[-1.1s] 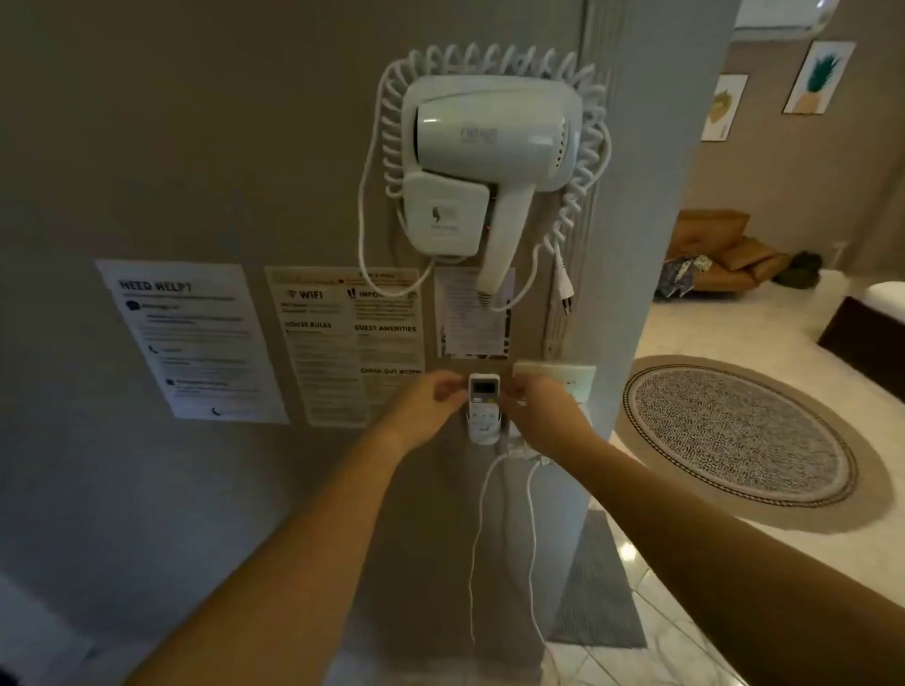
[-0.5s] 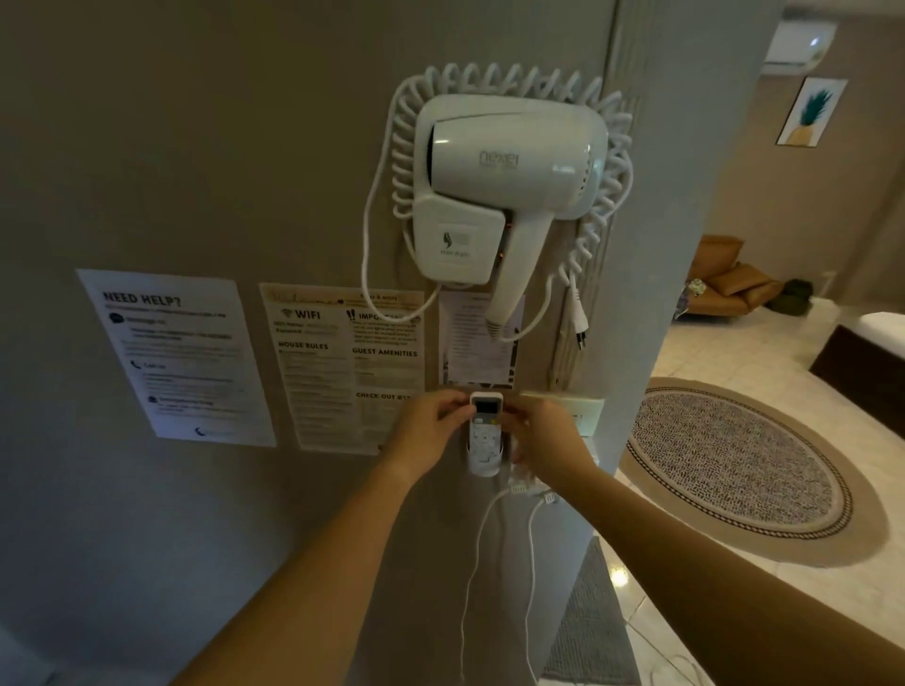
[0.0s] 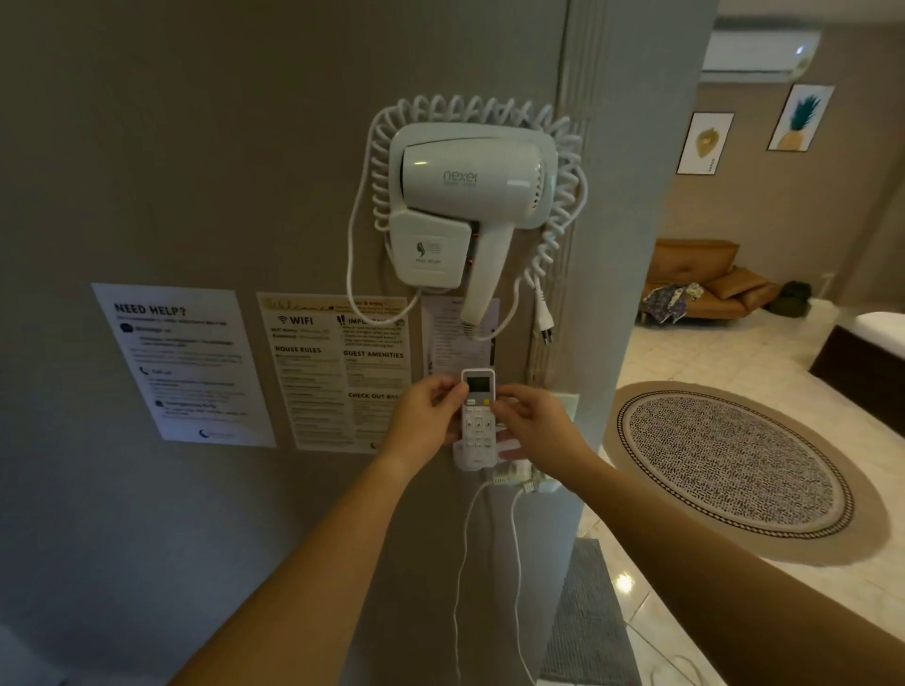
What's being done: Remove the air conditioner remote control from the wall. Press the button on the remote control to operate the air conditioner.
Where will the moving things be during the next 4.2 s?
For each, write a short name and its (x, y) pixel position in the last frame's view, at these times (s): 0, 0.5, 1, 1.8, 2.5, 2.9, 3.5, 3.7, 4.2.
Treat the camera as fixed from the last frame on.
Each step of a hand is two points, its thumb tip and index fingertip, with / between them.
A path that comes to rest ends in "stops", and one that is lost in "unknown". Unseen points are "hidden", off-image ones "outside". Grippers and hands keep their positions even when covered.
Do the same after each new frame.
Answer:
white air conditioner remote: (478, 417) (602, 427) outside outside outside outside outside outside outside
left hand: (463, 388)/(471, 392) (579, 388)/(580, 396) outside outside outside outside outside outside outside
right hand: (497, 405)/(488, 396) (627, 429)/(606, 421) outside outside outside outside outside outside outside

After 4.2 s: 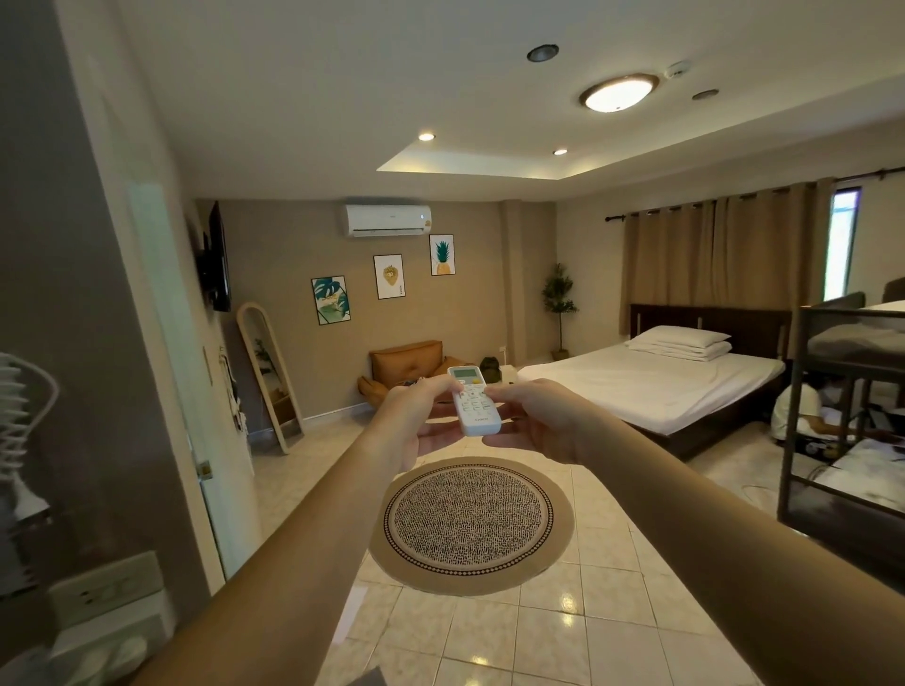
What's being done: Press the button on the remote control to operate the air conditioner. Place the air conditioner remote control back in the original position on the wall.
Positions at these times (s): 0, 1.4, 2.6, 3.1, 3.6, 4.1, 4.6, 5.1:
white air conditioner remote: (474, 400) (452, 394) (476, 402) (481, 413) (436, 450) (274, 451) (43, 492) outside
left hand: (463, 388)/(467, 393) (441, 383)/(444, 386) (466, 395)/(464, 378) (471, 406)/(472, 390) (423, 443)/(426, 423) (255, 448)/(261, 422) (16, 493)/(29, 458) outside
right hand: (482, 395)/(475, 407) (460, 391)/(453, 403) (492, 404)/(483, 394) (497, 414)/(486, 401) (455, 451)/(441, 437) (294, 453)/(282, 438) (69, 487)/(59, 469) outside

